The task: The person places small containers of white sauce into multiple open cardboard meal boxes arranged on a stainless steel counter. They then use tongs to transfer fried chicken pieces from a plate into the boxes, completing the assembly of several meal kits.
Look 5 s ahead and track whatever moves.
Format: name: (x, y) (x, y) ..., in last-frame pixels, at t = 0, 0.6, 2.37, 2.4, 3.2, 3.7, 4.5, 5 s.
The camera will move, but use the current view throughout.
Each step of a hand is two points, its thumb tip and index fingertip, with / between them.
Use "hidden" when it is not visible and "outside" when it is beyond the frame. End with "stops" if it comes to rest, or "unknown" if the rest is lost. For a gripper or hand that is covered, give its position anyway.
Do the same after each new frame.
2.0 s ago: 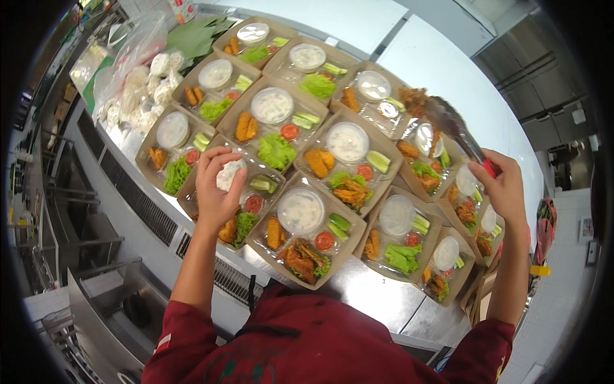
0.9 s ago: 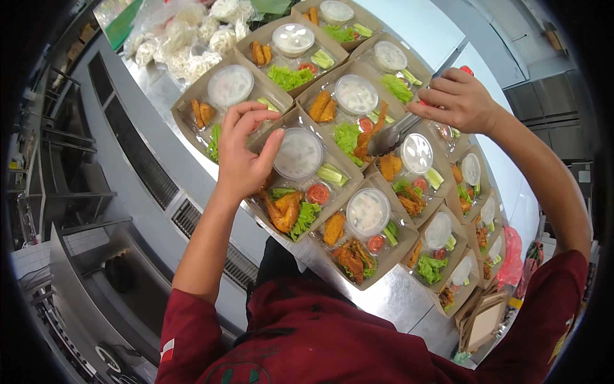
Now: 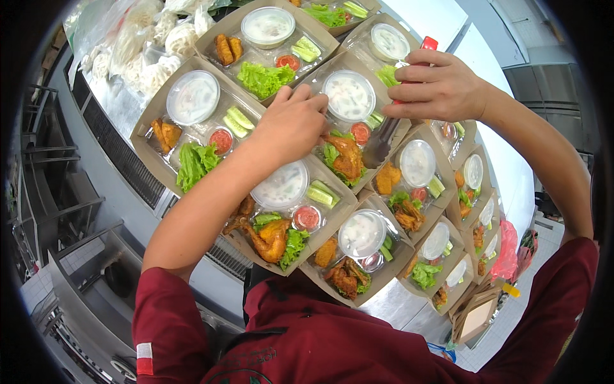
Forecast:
metal tongs with red handle: (390, 125) (386, 143) (453, 337) (453, 336) (458, 334) stops
fried chicken piece: (346, 156) (339, 150) (335, 140) stops
left hand: (319, 142)/(322, 133) (305, 128)/(303, 125) (417, 323)/(426, 315) (416, 324)/(425, 315) (304, 287)/(304, 270) (323, 280)/(314, 262) (332, 349)/(345, 337) (294, 283)/(288, 270)
right hand: (407, 104)/(395, 105) (410, 144)/(401, 131) (448, 325)/(447, 327) (447, 324)/(446, 328) (398, 321)/(392, 321) (359, 332)/(364, 313) (375, 341)/(343, 322) (399, 344)/(382, 336)

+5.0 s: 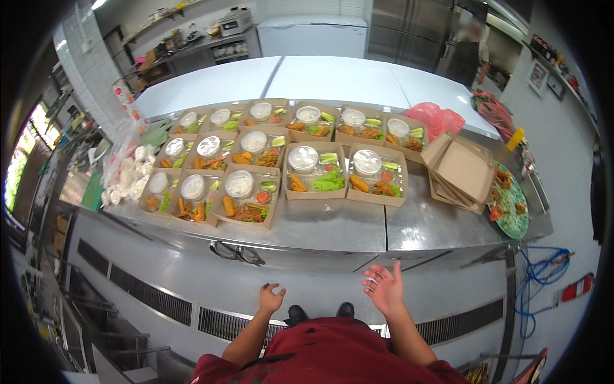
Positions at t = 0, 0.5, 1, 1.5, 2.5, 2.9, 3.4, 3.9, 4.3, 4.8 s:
left hand: (284, 290)/(276, 285) (272, 259)/(256, 259) (258, 227)/(245, 245) (261, 236)/(243, 249) (263, 235)/(245, 248) (263, 234)/(245, 249) (263, 234)/(245, 248) (263, 234)/(245, 248) (264, 234)/(246, 249) (256, 236)/(239, 251)
right hand: (399, 261)/(372, 268) (442, 238)/(452, 235) (452, 225)/(458, 230) (450, 226)/(456, 229) stops

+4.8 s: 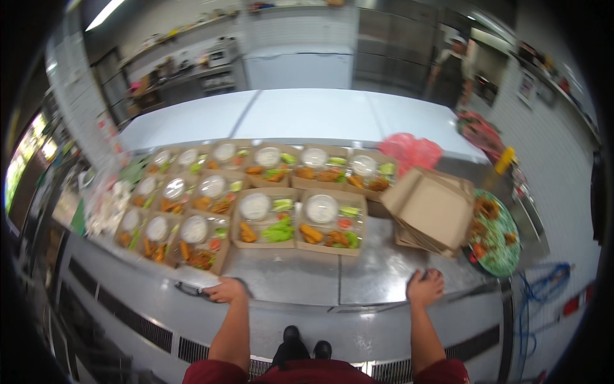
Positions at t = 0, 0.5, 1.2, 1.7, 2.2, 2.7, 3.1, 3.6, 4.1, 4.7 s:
right hand: (419, 273)/(431, 272) (420, 273)/(429, 274) (418, 272)/(428, 273) (418, 273)/(428, 273) (418, 272)/(427, 273) (418, 267)/(429, 268) (395, 295)/(405, 290) (207, 319)/(216, 325) (96, 287)/(98, 309) (76, 281)/(80, 287)

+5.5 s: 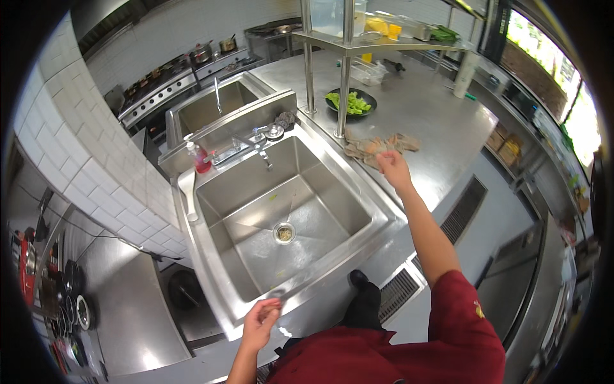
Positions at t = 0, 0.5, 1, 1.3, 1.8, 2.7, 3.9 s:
green lettuce leaf: (351, 103) (343, 109) (372, 85) (304, 168) outside hidden hidden
left hand: (277, 311)/(277, 301) (306, 277)/(300, 276) (296, 308)/(289, 307) (288, 346)/(281, 342) outside unknown
right hand: (376, 156)/(380, 154) (324, 121)/(331, 122) (368, 96)/(367, 98) (314, 182)/(307, 190) outside unknown

